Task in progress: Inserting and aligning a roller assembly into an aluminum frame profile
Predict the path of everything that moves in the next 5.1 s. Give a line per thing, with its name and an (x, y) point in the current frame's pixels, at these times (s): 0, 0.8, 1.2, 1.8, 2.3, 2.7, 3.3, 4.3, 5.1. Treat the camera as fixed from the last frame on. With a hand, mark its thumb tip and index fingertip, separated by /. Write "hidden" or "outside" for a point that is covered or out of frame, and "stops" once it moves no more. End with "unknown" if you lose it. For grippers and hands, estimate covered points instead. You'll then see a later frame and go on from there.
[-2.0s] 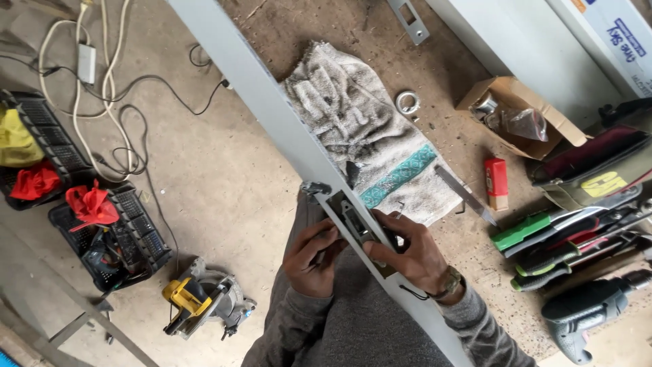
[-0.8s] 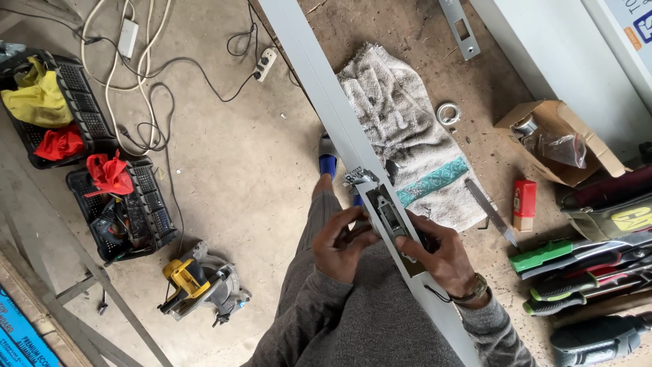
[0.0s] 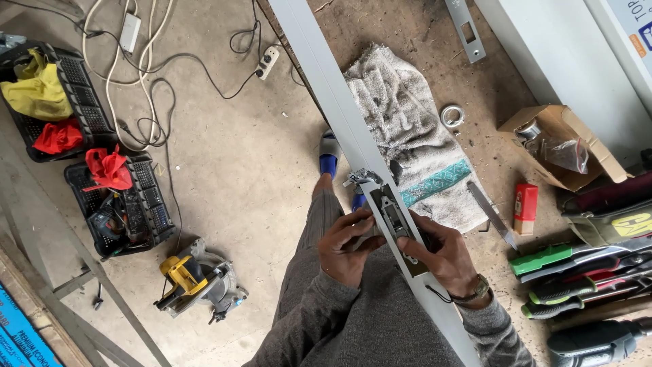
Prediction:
long aluminum frame profile: (365, 158) (357, 162) (395, 156) (401, 135) (406, 138) (366, 106) stops
metal roller lock assembly: (395, 221) (394, 222) (392, 219) (403, 214) (406, 199) (412, 219) stops
silver metal ring: (452, 116) (452, 116) (452, 116) (452, 116) (452, 116) (452, 116) (441, 121) (497, 186) hidden
metal lock cylinder: (528, 131) (528, 131) (528, 131) (543, 135) (556, 139) (566, 142) (494, 181) (539, 213) hidden
left hand: (384, 237)/(374, 224) (380, 228)/(371, 218) (394, 236)/(396, 221) (403, 221)/(389, 232) (411, 204)/(390, 213) (440, 148)/(440, 139) (440, 124)/(445, 115) (450, 131)/(444, 128) (461, 215)/(458, 177)
right hand: (397, 243)/(399, 212) (399, 245)/(402, 216) (401, 242)/(397, 213) (535, 133)/(547, 128) (545, 137)/(547, 136) (542, 138)/(557, 138) (494, 172)/(485, 171) (518, 188)/(502, 200) (477, 207)/(470, 176)

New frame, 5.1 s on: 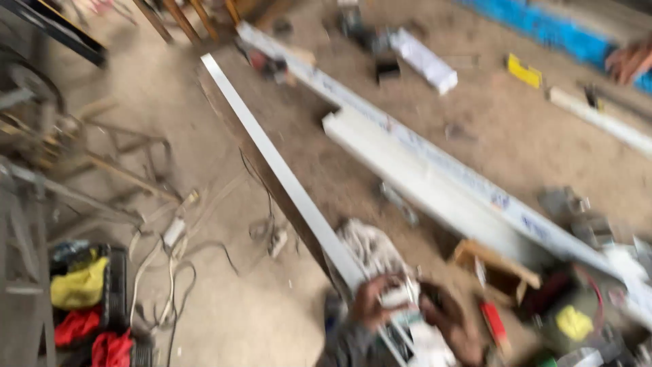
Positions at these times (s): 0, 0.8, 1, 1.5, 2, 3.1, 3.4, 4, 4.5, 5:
long aluminum frame profile: (306, 209) (306, 209) (306, 209) (306, 209) (306, 209) (365, 279) (364, 280) (363, 289) (356, 292) (349, 291)
metal roller lock assembly: (400, 341) (400, 341) (400, 341) (400, 341) (400, 341) (390, 333) stops
silver metal ring: hidden (413, 319) (411, 315) (421, 324) (421, 326) (424, 326) (400, 316) (396, 320) stops
metal lock cylinder: hidden (418, 318) (417, 317) (416, 322) (425, 321) (431, 323) (405, 313) (398, 316) (393, 318) (391, 318)
left hand: (413, 306)/(405, 282) (419, 331)/(415, 303) (418, 325)/(410, 294) (421, 335)/(416, 313) (418, 334)/(418, 315) (384, 331)/(365, 321) (385, 331)/(363, 320) (386, 332)/(369, 325) (387, 329)/(374, 327) (402, 356)/(372, 310)
right hand: (424, 302)/(417, 284) (417, 339)/(421, 312) (420, 332)/(416, 326) (425, 340)/(427, 314) (423, 335)/(426, 311) (419, 333)/(420, 311) (405, 325)/(398, 305) (401, 323)/(389, 310) (397, 323)/(387, 313) (396, 322)/(383, 310)

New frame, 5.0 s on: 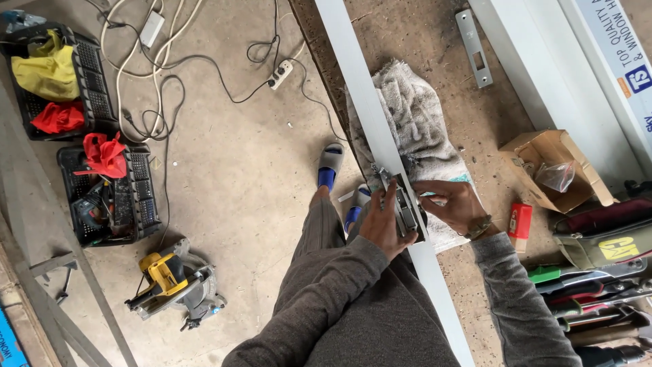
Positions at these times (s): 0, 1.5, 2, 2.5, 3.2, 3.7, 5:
long aluminum frame profile: (389, 163) (383, 164) (383, 162) (384, 163) (383, 163) (381, 165) (375, 166)

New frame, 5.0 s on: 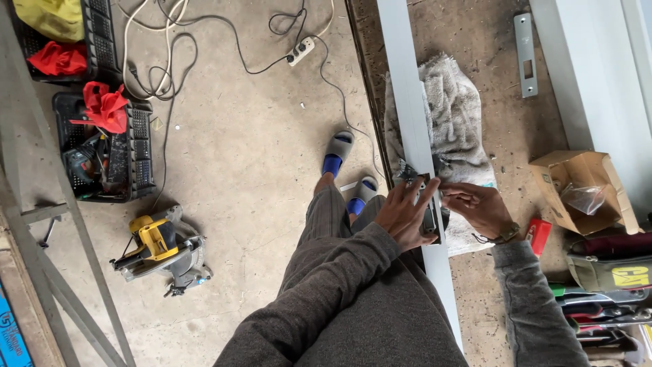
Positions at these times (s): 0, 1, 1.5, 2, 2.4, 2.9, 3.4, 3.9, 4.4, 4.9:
right hand: (446, 204)/(441, 186) (447, 199)/(446, 185) (447, 200)/(443, 186) (450, 201)/(446, 183) (450, 192)/(448, 190) (449, 194)/(450, 200) (448, 185)/(450, 203) (452, 192)/(452, 207) (449, 191)/(446, 198) (452, 187)/(450, 198)

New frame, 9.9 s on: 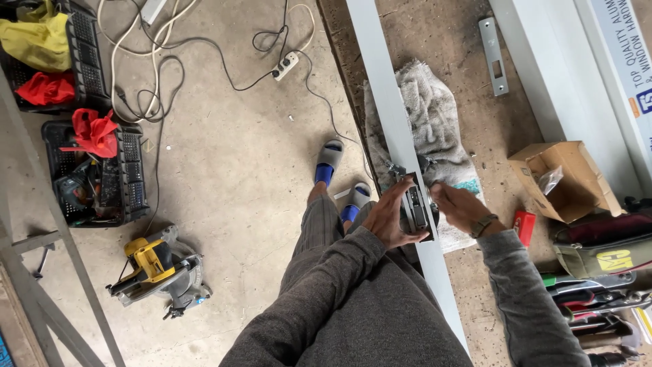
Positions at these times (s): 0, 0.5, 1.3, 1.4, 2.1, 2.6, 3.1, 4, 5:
long aluminum frame profile: (403, 160) (404, 160) (405, 161) (404, 160) (402, 165) (419, 170) (409, 170) (384, 104) (414, 164)
silver metal ring: hidden hidden hidden hidden (423, 197) (432, 205) (415, 210) hidden hidden
metal lock cylinder: hidden hidden hidden hidden (424, 197) (432, 204) (414, 209) hidden hidden
left hand: (428, 232)/(412, 181) (428, 232)/(411, 180) (428, 231)/(411, 179) (428, 232)/(411, 180) (421, 232)/(403, 180) (418, 226)/(408, 178) (408, 210)/(393, 180) (427, 216)/(422, 196) (437, 247)/(413, 199)
right hand: (437, 187)/(430, 199) (433, 185)/(434, 196) (431, 186)/(429, 186) (433, 185)/(428, 186) (419, 253)/(440, 228) (423, 260)/(453, 229) (413, 255)/(446, 227) (424, 260)/(451, 234) (416, 282)/(453, 258)

